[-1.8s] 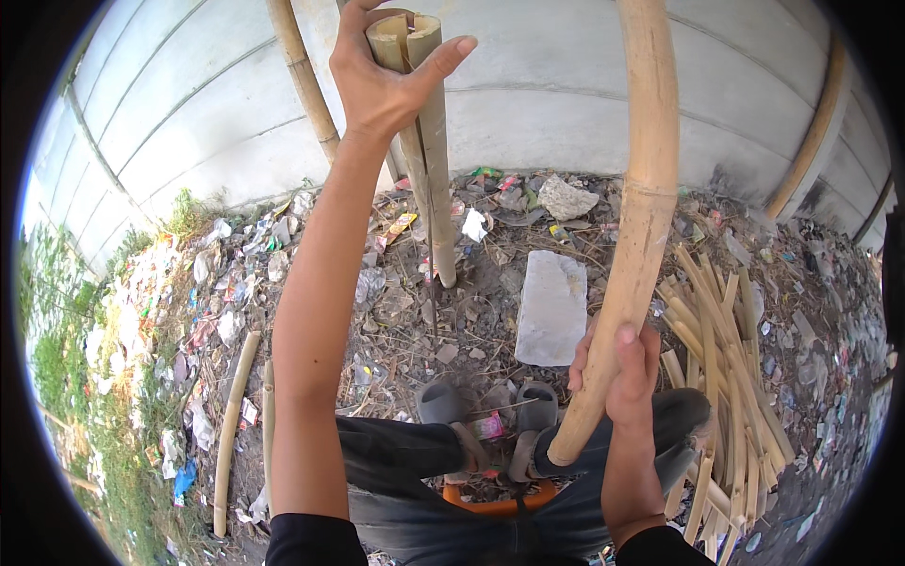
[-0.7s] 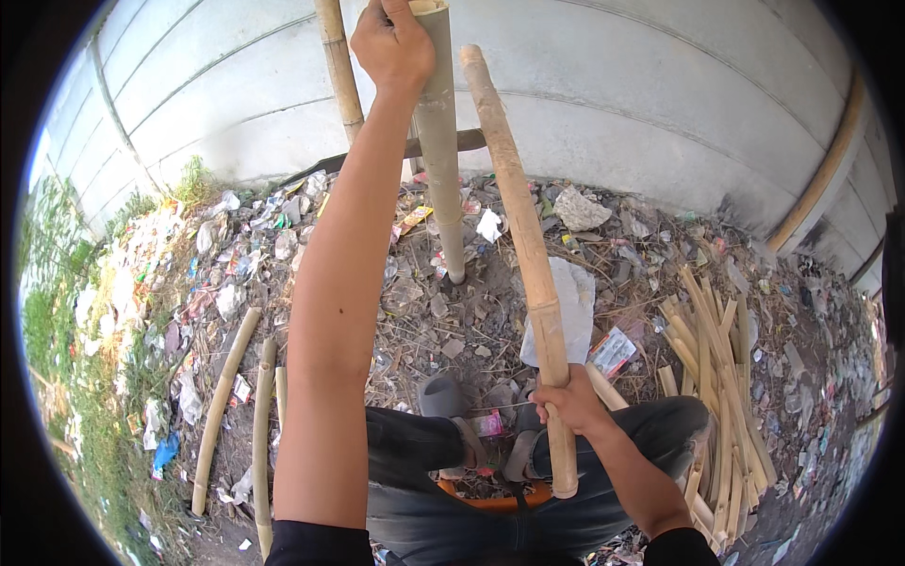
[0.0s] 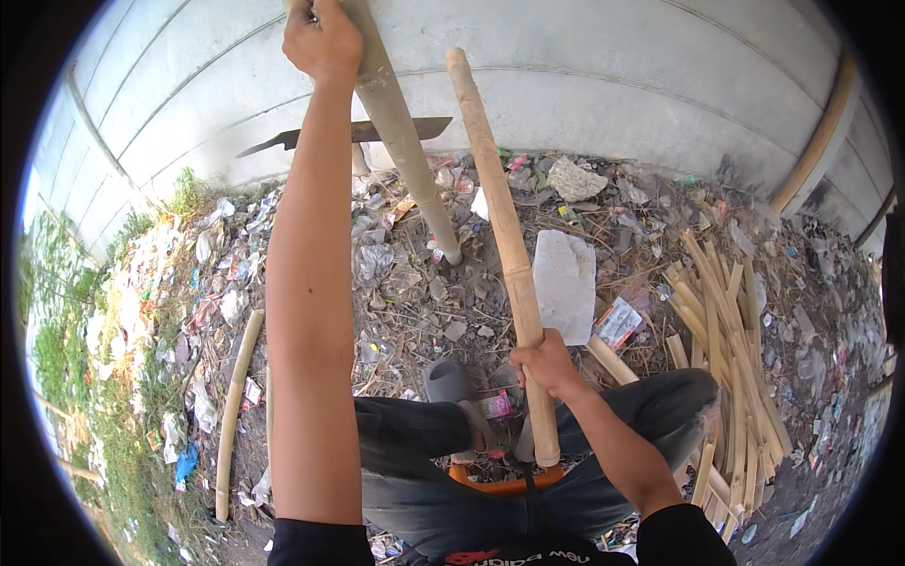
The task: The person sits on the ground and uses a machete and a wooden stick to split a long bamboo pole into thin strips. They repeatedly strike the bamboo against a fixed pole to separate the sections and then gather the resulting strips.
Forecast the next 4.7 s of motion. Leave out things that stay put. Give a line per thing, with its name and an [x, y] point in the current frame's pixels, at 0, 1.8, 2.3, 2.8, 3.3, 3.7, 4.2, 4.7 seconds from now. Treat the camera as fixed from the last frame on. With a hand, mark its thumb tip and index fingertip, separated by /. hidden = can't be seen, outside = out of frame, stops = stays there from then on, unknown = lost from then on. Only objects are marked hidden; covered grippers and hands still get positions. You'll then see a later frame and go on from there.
thick greenish split bamboo pole: [400, 134] [395, 146] [355, 166] [354, 159] [404, 122] [415, 130] [400, 128] [377, 134]
tan bamboo striking stick: [515, 258] [550, 327] [550, 331] [553, 326] [736, 171] [562, 186] [733, 170] [566, 212]
dark steel machete: [356, 133] [437, 112] [359, 123] [368, 109] [430, 83] [437, 92] [432, 117] [416, 144]
left hand: outside [288, 23]/[331, 5] [225, 65]/[259, 40] [262, 43]/[255, 64] outside/[345, 5] outside/[334, 3] outside/[340, 1] [313, 9]/[314, 24]
right hand: [517, 349]/[521, 344] [528, 347]/[523, 351] [538, 346]/[529, 350] [531, 349]/[530, 356] [771, 146]/[715, 149] [552, 242]/[548, 259] [803, 139]/[719, 134] [585, 279]/[557, 316]

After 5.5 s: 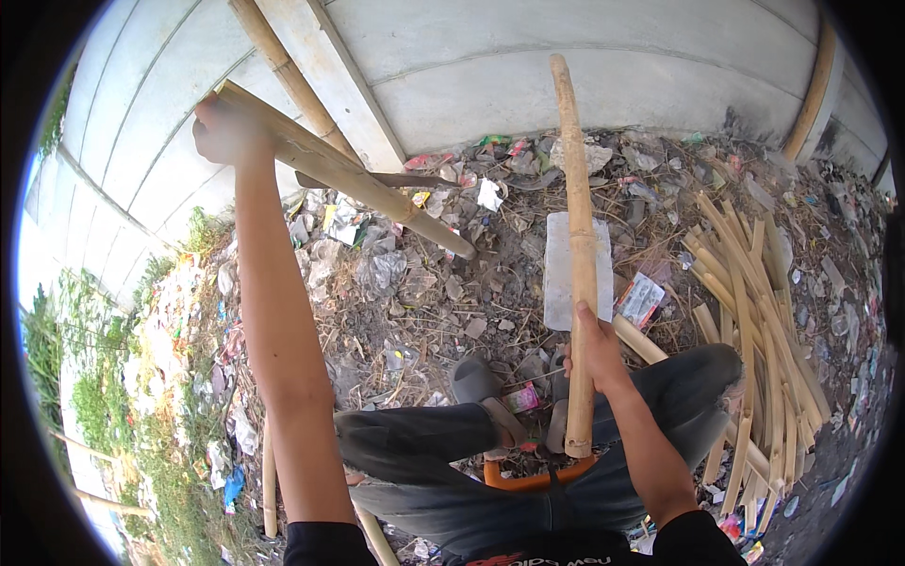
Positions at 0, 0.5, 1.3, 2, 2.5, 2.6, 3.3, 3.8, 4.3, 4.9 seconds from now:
thick greenish split bamboo pole: [342, 173] [368, 158] [406, 135] [394, 138] [360, 148] [372, 140] [421, 136] [390, 159] [380, 165] [343, 158]
tan bamboo striking stick: [581, 255] [580, 278] [543, 201] [555, 234] [593, 221] [577, 174] [471, 253] [471, 253] [471, 253] [475, 243]
dark steel machete: [379, 180] [404, 212] [403, 157] [393, 162] [373, 183] [383, 179] [424, 194] [410, 214] [393, 212] [349, 173]
left hand: [202, 94]/[220, 97] [235, 55]/[242, 56] outside [289, 3]/[301, 15] [268, 31]/[275, 42] [295, 14]/[292, 27] [412, 199]/[419, 207] [413, 215]/[415, 244] [286, 120]/[243, 69] [238, 55]/[202, 57]
right hand: [582, 302]/[575, 332] [579, 323]/[571, 352] [552, 312]/[544, 323] [562, 363]/[560, 368] [579, 299]/[591, 301] [571, 258]/[605, 232] [379, 108]/[403, 74] [339, 143]/[356, 97] [324, 163]/[348, 92] [480, 301]/[503, 284]

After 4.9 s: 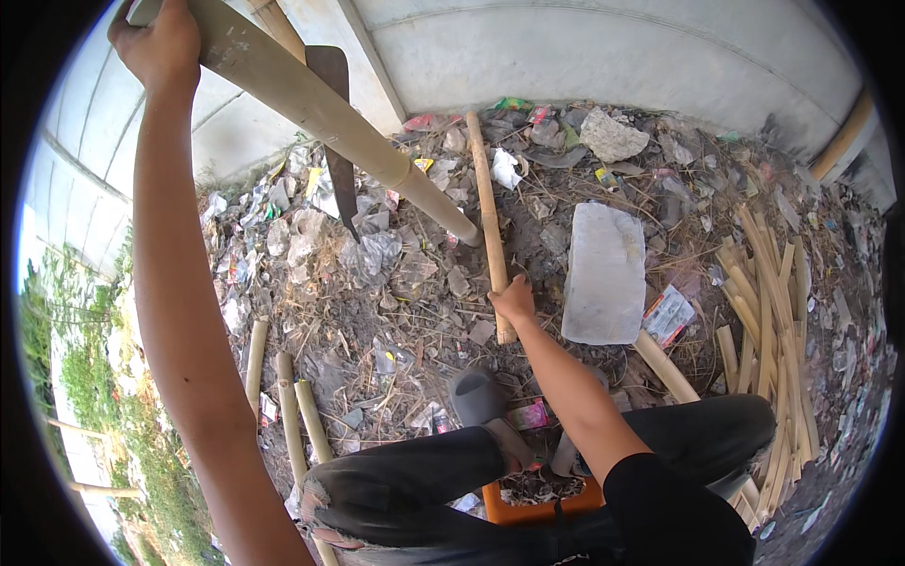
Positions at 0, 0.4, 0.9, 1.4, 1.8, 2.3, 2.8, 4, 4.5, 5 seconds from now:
thick greenish split bamboo pole: [328, 120] [331, 124] [371, 132] [387, 107] [381, 115] [382, 111] [349, 107] [354, 94] [367, 95] [355, 88]
tan bamboo striking stick: [491, 229] [508, 253] [610, 377] [611, 299] [884, 281] [603, 410] [523, 382] [508, 376] [507, 378] [495, 381]
dark steel machete: [337, 141] [325, 138] [353, 142] [380, 134] [367, 140] [370, 140] [348, 156] [350, 145] [356, 142] [348, 146]
right hand: [491, 297]/[519, 279] [518, 312]/[522, 315] [631, 542]/[634, 519] [590, 387]/[595, 374] [852, 225]/[821, 194] [617, 459]/[617, 448] [513, 403]/[508, 380] [493, 391]/[499, 381] [499, 404]/[500, 382] [491, 409]/[489, 384]

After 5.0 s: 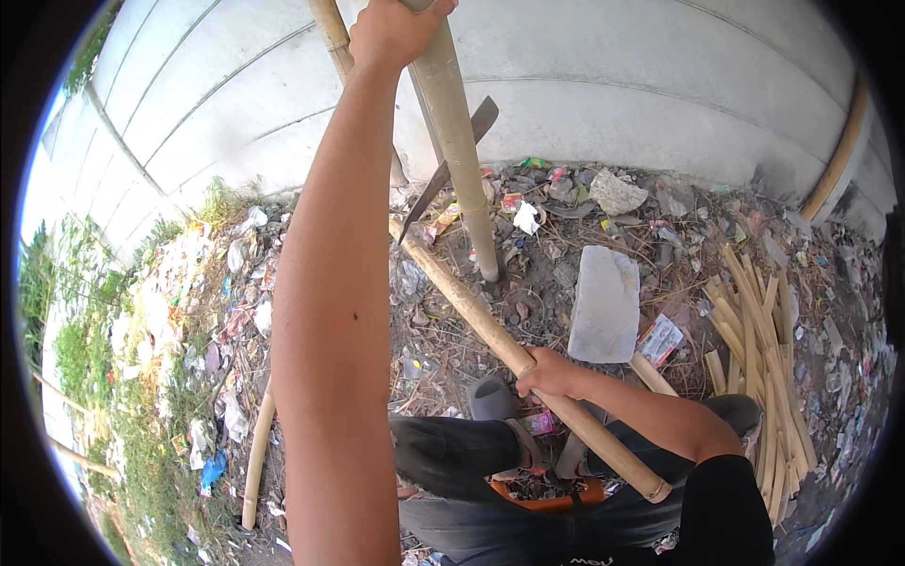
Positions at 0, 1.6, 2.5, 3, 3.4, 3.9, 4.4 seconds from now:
thick greenish split bamboo pole: [454, 134] [466, 141] [446, 139] [445, 137] [444, 148] [399, 161] [416, 152]
tan bamboo striking stick: [520, 359] [514, 367] hidden [585, 235] [592, 241] [600, 248] [662, 208]
dark steel machete: [444, 170] [447, 162] [424, 160] [418, 159] [409, 160] [375, 182] [445, 211]
left hand: outside [469, 0]/outside outside [422, 3]/outside [389, 0]/[345, 3] [332, 48]/[304, 48] [328, 31]/[350, 23]
right hand: [516, 384]/[514, 368] [487, 370]/[484, 349] unknown

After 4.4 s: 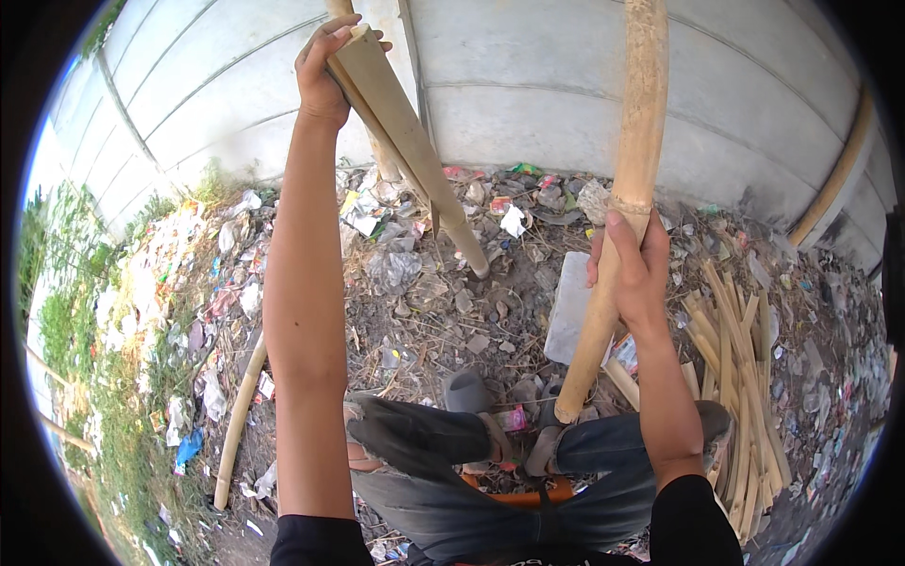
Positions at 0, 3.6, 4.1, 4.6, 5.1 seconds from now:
thick greenish split bamboo pole: [407, 146] [460, 165] [420, 145] [447, 142] [479, 142]
tan bamboo striking stick: [629, 209] [725, 156] [578, 278] [703, 257] [629, 260]
dark steel machete: [428, 202] [479, 167] [457, 178] [470, 226] [470, 195]
left hand: [339, 28]/[359, 23] outside [345, 14]/[358, 9] [387, 4]/outside [465, 2]/[459, 5]
right hand: [598, 221]/[604, 211] [701, 110]/[680, 139] [564, 312]/[568, 313] [645, 318]/[651, 313] [604, 342]/[607, 336]

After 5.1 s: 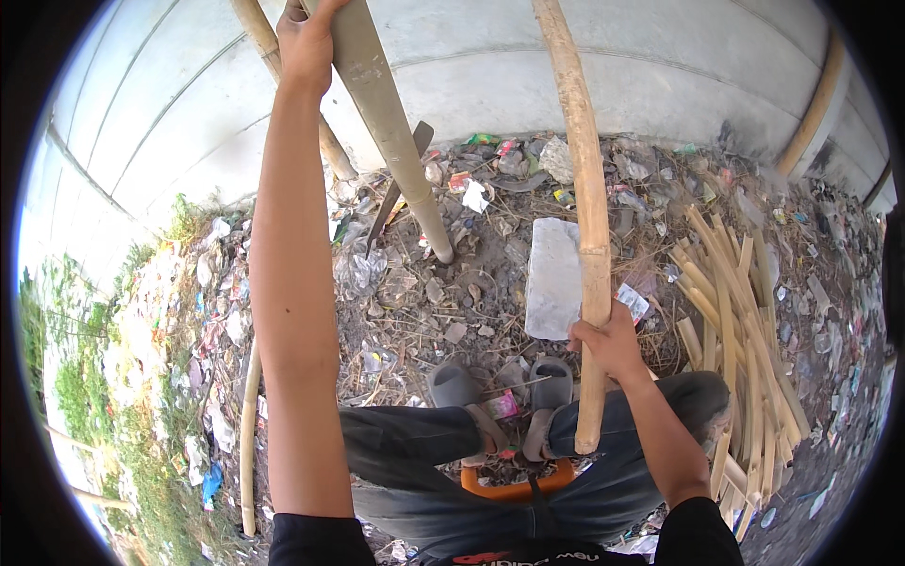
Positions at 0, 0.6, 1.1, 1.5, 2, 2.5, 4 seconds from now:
thick greenish split bamboo pole: [392, 130] [381, 139] [387, 141] [373, 150] [372, 149] [380, 142] [348, 154]
tan bamboo striking stick: [594, 226] [731, 96] [502, 269] [602, 107] [479, 255] [467, 282] outside
dark steel machete: [393, 191] [378, 189] [380, 177] [369, 186] [363, 188] [371, 189] [353, 196]
left hand: outside outside outside [295, 6]/[267, 21] outside/[285, 3] outside [257, 26]/[251, 36]
right hand: [577, 325]/[580, 315] [788, 52]/[680, 59] [513, 298]/[514, 339] [628, 60]/[555, 135] [498, 295]/[499, 328] [507, 390]/[486, 389] unknown

